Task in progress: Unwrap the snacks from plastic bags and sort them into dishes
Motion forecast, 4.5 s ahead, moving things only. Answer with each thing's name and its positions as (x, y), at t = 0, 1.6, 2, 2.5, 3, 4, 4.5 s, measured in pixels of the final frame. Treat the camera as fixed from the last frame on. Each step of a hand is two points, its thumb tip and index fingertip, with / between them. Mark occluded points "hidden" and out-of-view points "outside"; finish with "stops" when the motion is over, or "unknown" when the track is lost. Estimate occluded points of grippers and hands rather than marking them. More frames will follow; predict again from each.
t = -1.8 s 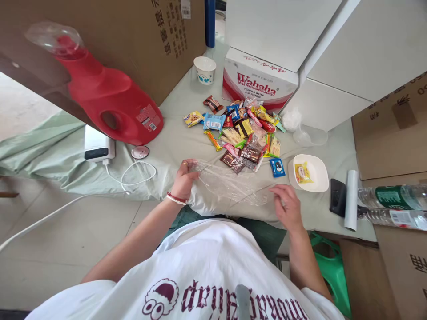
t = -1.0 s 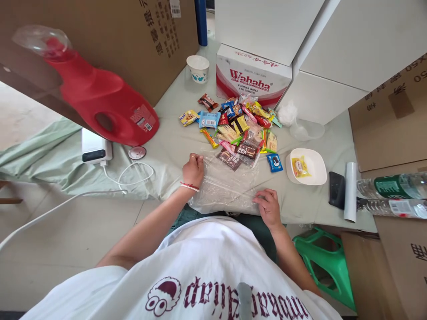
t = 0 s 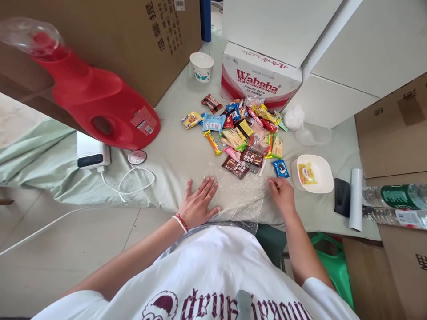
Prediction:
clear plastic wrap sheet: (239, 196) (217, 214) (217, 214) (217, 214) (217, 214) (217, 214) (222, 207)
dark brown snack packet: (252, 157) hidden (228, 187) (230, 188) (232, 189) (234, 186) (232, 192)
left hand: (220, 207)/(220, 184) (221, 190)/(221, 173) (219, 192)/(220, 172) (216, 191)/(221, 175) (216, 190)/(219, 174) (211, 189)/(217, 175) (189, 202)/(210, 191)

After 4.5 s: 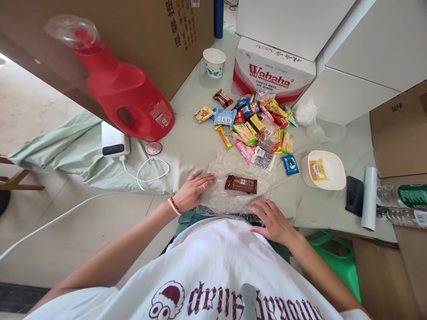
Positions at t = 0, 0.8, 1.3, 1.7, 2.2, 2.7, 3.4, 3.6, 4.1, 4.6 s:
clear plastic wrap sheet: (237, 191) (247, 179) (244, 178) (244, 184) (245, 184) (254, 185) (237, 176) (234, 175) (300, 163) (318, 167)
dark brown snack packet: (241, 185) (241, 185) (245, 185) (239, 184) (238, 183) (247, 183) (235, 176) (232, 175) (297, 164) (318, 167)
left hand: (200, 192)/(220, 182) (208, 166)/(207, 159) (233, 187)/(242, 180) (221, 184)/(230, 185) (223, 181)/(225, 180) (236, 195)/(244, 185) (218, 196)/(233, 188) (212, 189)/(222, 187) (221, 183)/(226, 181) (223, 184)/(228, 181)
right hand: (252, 221)/(249, 208) (270, 168)/(267, 163) (248, 164)/(245, 164) (241, 197)/(233, 193) (237, 194)/(230, 191) (261, 189)/(263, 183) (235, 187)/(234, 176) (230, 183)/(233, 172) (292, 166)/(297, 159) (328, 166)/(325, 167)

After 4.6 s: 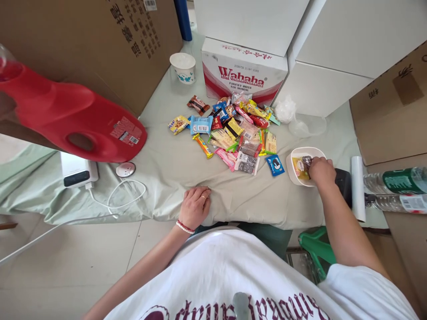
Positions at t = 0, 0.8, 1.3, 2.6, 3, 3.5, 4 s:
clear plastic wrap sheet: hidden (279, 105) (254, 177) (212, 185) (209, 186) (249, 185) (241, 195)
left hand: (207, 197)/(213, 193) (205, 198)/(212, 194) (228, 170)/(238, 176) (207, 186)/(206, 181) (202, 184)/(202, 186) (234, 186)/(233, 183) (215, 172)/(211, 171)
right hand: (315, 162)/(312, 162) (289, 113)/(291, 113) (271, 174)/(275, 176) unknown

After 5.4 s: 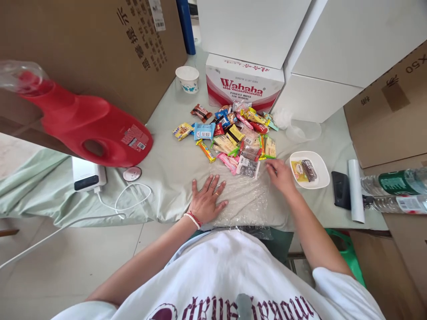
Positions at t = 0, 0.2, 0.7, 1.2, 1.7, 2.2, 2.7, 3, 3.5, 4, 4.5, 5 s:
brown and white snack packet: (248, 167) (248, 167) (248, 167) (245, 166) (254, 169) (269, 156) (235, 193) (234, 197) (239, 191) (238, 195) (232, 196) (237, 195)
clear snack packet with red ends: (250, 149) (250, 148) (247, 186) (230, 201) (230, 201) (230, 201) (230, 201) (230, 201) (230, 201) (226, 197) (229, 194) (231, 192)
clear plastic wrap sheet: (244, 203) (235, 210) (235, 210) (235, 210) (235, 210) (235, 210) (235, 210) (235, 210) (235, 210) (226, 211) (226, 208) (231, 205)
left hand: (226, 201)/(226, 182) (227, 201)/(225, 182) (224, 198)/(225, 181) (220, 194)/(224, 181) unknown
right hand: (267, 166)/(263, 162) (258, 149)/(258, 144) (257, 181)/(257, 183) (249, 168)/(250, 163) (263, 160)/(265, 160) (266, 159)/(267, 157) (235, 206)/(232, 183) (234, 206)/(230, 186) (239, 201)/(237, 180) (235, 206)/(237, 184) (229, 206)/(227, 185) (259, 227)/(251, 223)

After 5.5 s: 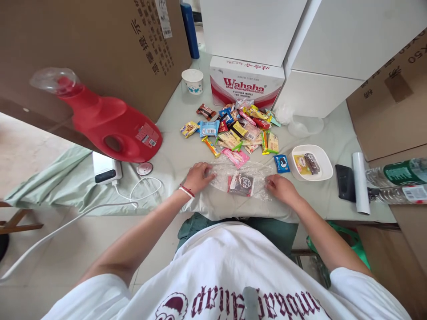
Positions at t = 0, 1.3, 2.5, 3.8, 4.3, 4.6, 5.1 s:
brown and white snack packet: (242, 183) (247, 182) (243, 183) (232, 178) (278, 166) (306, 159) (310, 156)
clear snack packet with red ends: (232, 184) (250, 187) (243, 183) (229, 178) (275, 167) (304, 159) (307, 159)
clear plastic wrap sheet: (238, 181) (242, 181) (242, 183) (232, 178) (279, 166) (306, 159) (310, 156)
left hand: (214, 173)/(210, 171) (238, 188)/(244, 182) (244, 196)/(250, 186) (205, 199)/(212, 196) (215, 193)/(222, 187) stops
right hand: (268, 182)/(266, 180) (245, 170)/(242, 167) (249, 204)/(241, 195) (231, 184)/(227, 177) unknown

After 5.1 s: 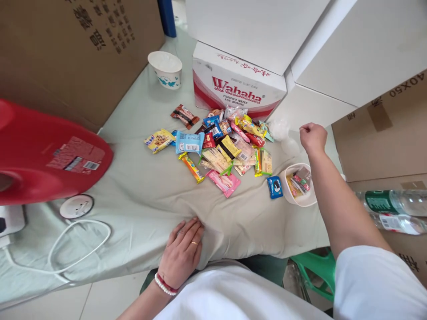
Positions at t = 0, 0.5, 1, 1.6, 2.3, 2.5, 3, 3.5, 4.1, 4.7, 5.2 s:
clear plastic wrap sheet: (279, 128) (282, 128) (266, 187) (251, 215) (242, 216) (239, 216) (242, 218) (250, 216) (254, 218) (243, 210) (226, 201)
left hand: (197, 238)/(209, 227) (196, 238)/(208, 229) (216, 205)/(233, 209) (257, 220)/(245, 210) (218, 193)/(209, 192) (223, 200)/(216, 193) (231, 201)/(226, 198) (252, 215)/(249, 214) (235, 213)/(228, 208) (217, 197)/(210, 196) (210, 207)/(199, 203)
right hand: (306, 131)/(302, 130) (301, 117)/(299, 122) (286, 193)/(286, 192) (274, 224)/(269, 214) (279, 245)/(271, 245) (285, 235)/(277, 234) (258, 205)/(254, 206) (265, 213)/(259, 213) (289, 201)/(284, 205) (268, 210)/(264, 206) (242, 220)/(242, 203)

